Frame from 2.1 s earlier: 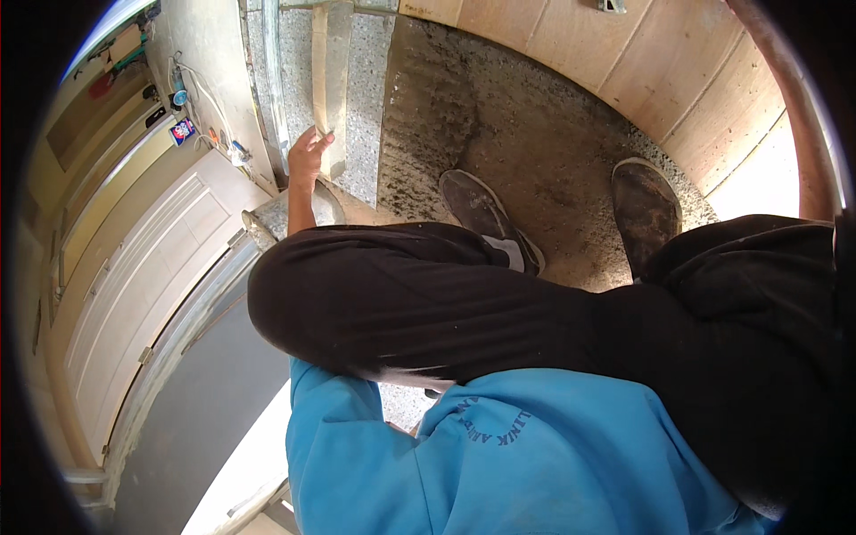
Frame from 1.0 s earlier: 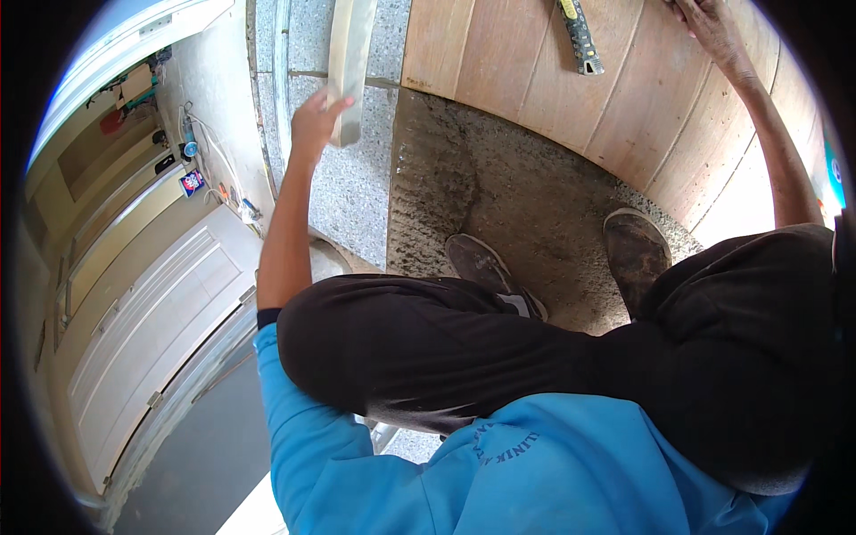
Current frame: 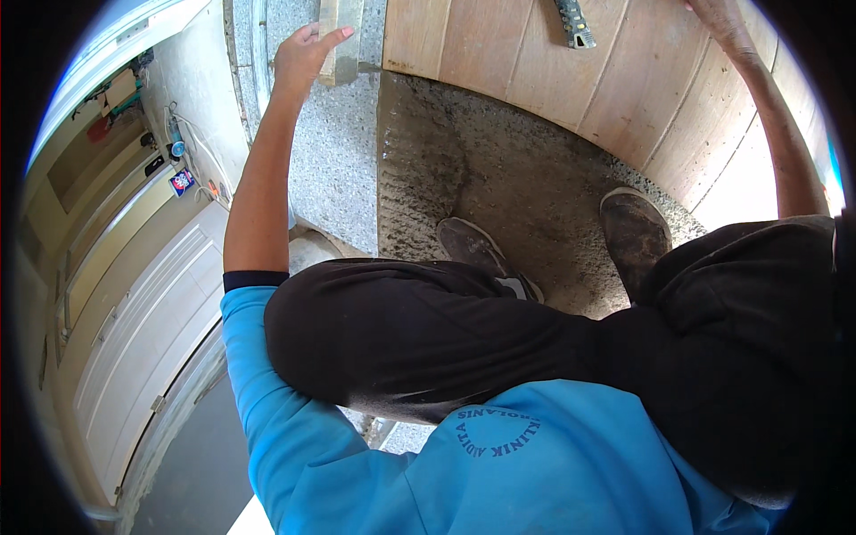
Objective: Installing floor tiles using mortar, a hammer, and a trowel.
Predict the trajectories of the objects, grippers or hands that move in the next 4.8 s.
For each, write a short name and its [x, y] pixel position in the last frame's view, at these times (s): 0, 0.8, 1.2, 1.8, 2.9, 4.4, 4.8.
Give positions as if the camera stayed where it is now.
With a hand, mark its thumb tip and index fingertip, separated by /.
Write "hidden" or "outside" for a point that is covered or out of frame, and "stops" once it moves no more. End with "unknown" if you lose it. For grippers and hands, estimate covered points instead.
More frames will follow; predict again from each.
wooden block: [341, 16] [342, 24] [334, 56] [334, 174] [261, 128] [243, 28] [249, 32]
left hand: [348, 34]/[327, 28] [348, 48]/[323, 44] [343, 107]/[328, 103] [356, 232]/[339, 222] [269, 162]/[256, 162] [242, 63]/[229, 57] [246, 66]/[232, 59]

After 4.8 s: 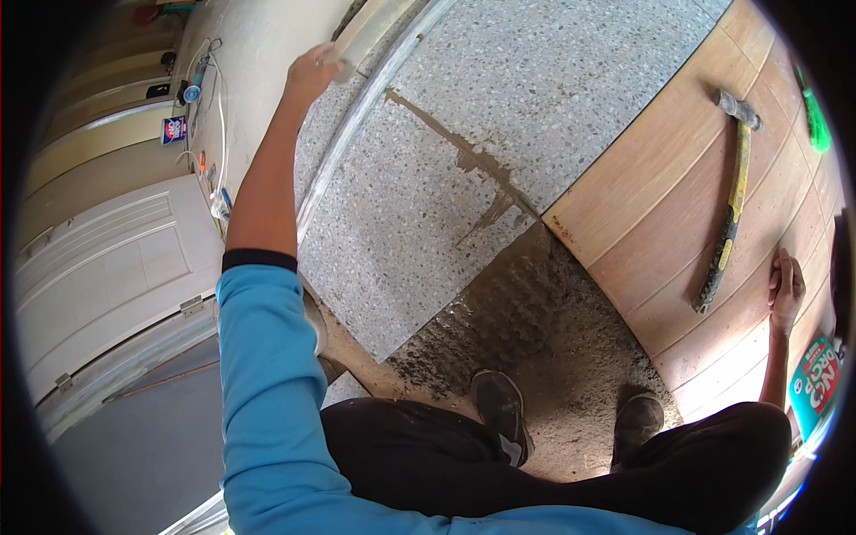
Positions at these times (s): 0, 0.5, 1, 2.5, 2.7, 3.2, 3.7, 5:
wooden block: [372, 27] [313, 128] [304, 118] [462, 129] [395, 229] [438, 207] [496, 141] [380, 224]
left hand: [342, 64]/[331, 43] [301, 177]/[289, 162] [302, 157]/[273, 136] [448, 175]/[420, 156] [380, 287]/[362, 273] [413, 268]/[396, 248] [483, 180]/[459, 153] [367, 281]/[348, 260]
right hand: [785, 253]/[777, 265] [788, 250]/[780, 266] [785, 247]/[777, 261] [781, 242]/[773, 253] [782, 240]/[774, 250] stops

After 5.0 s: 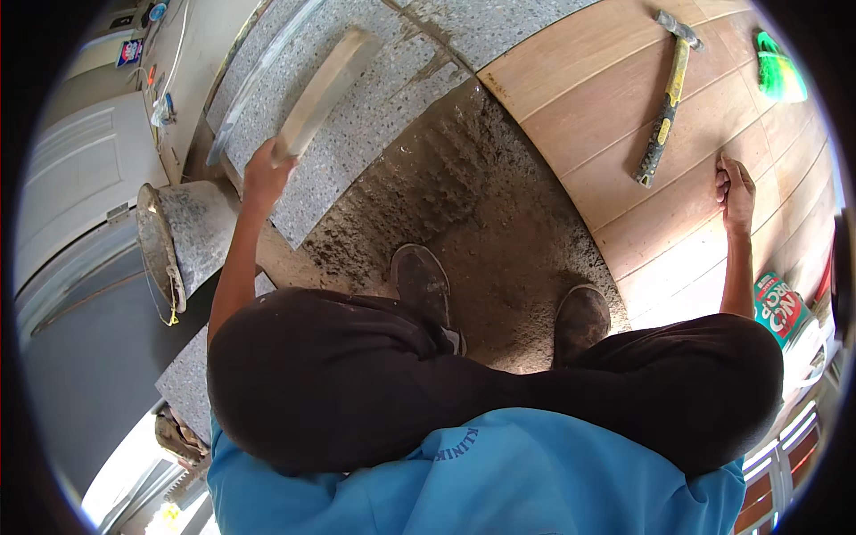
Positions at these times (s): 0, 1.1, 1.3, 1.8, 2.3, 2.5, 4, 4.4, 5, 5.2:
wooden block: [317, 102] [297, 112] [310, 102] [321, 104] [348, 96] [375, 84] [479, 49] [491, 36] [509, 37] [492, 33]
left hand: [294, 157]/[279, 137] [297, 158]/[275, 142] [301, 152]/[279, 135] [304, 137]/[288, 114] [318, 130]/[307, 106] [340, 116]/[331, 90] [429, 44]/[413, 27] [423, 46]/[412, 29] [428, 54]/[416, 29] [408, 84]/[398, 58]
right hand: [726, 155]/[721, 165] [679, 94]/[691, 116] [677, 94]/[689, 119] [712, 128]/[708, 149] unknown

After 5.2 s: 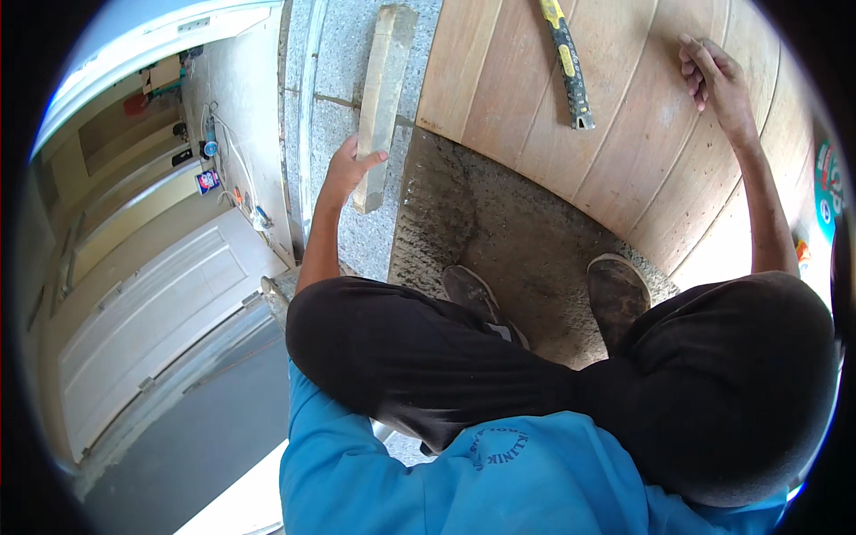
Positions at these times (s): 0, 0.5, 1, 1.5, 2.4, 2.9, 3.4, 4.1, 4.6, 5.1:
wooden block: [381, 104] [390, 98] [453, 77] [533, 74] [581, 88] [600, 22] stops
yellow-handled hammer: [563, 48] [563, 48] [538, 21] [648, 17] [552, 6] stops
left hand: [386, 154]/[376, 136] [392, 152]/[366, 141] [448, 129]/[445, 125] [532, 124]/[508, 123] [346, 201]/[330, 201] [349, 219]/[331, 216] [353, 218]/[330, 217] [351, 220]/[329, 219] [354, 219]/[331, 218] [325, 213]/[309, 213]
right hand: [685, 38]/[685, 60] [686, 36]/[685, 59] [567, 40]/[601, 36] [669, 46]/[681, 32] [604, 76]/[551, 69] [392, 125]/[386, 105] [362, 140]/[349, 118] [362, 143]/[346, 122] [362, 142]/[351, 120] [389, 132]/[384, 118]

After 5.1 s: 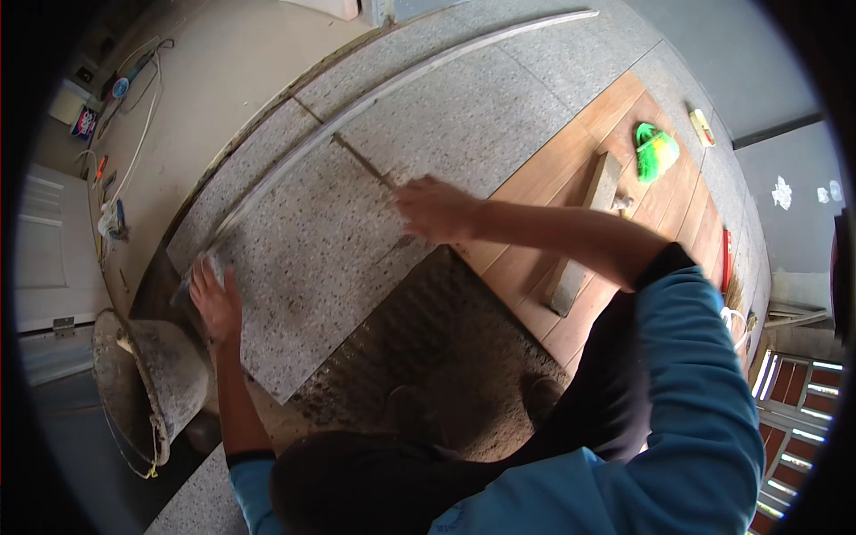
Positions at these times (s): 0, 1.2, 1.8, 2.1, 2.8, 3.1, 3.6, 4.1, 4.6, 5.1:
long thin metal strip: [368, 98] [337, 83] [334, 69] [253, 120] [262, 113] stops
left hand: [230, 269]/[208, 256] [215, 186]/[206, 178] [206, 165]/[195, 157] [200, 176]/[176, 165] [288, 330]/[259, 309] [224, 436]/[205, 420] [200, 521]/[173, 492] [409, 423]/[390, 406] [504, 470]/[493, 457] outside
right hand: [408, 230]/[403, 213] [638, 268]/[642, 258] [649, 278]/[653, 268] [646, 294]/[651, 285] [591, 166]/[584, 154] [521, 175]/[512, 161] [490, 223]/[481, 208] [495, 313]/[504, 301] [506, 443]/[506, 438] [675, 523]/[671, 524]

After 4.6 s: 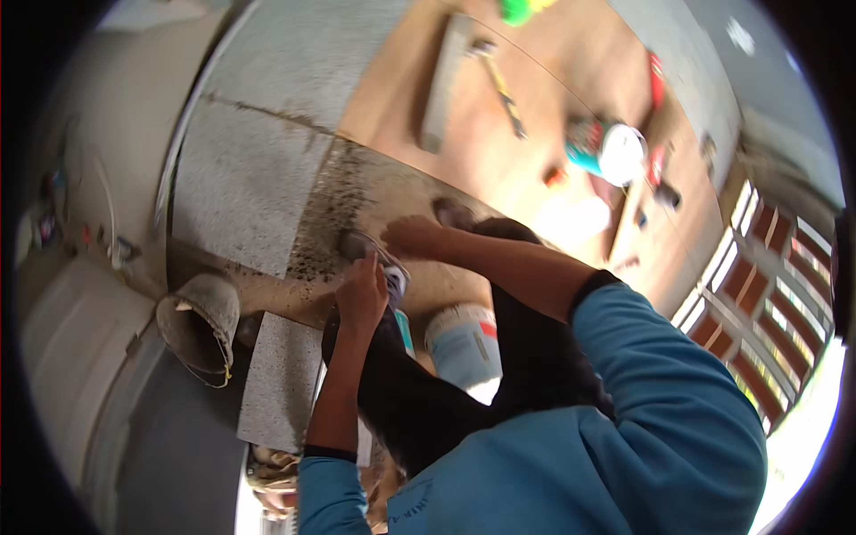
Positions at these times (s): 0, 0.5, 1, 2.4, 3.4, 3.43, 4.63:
small scraper trowel: hidden [631, 271] [631, 271] [611, 269] [451, 154] [430, 143] [254, 85]
left hand: [382, 267]/[376, 261] [345, 412]/[329, 397] [309, 352]/[301, 341] [574, 344]/[565, 335] [495, 308]/[489, 300] [489, 306]/[482, 297] [255, 227]/[241, 223]
right hand: [395, 252]/[399, 249] [596, 327]/[596, 328] [540, 414]/[535, 412] [622, 277]/[623, 269] [473, 157]/[470, 148] [446, 145]/[444, 137] [250, 98]/[252, 90]

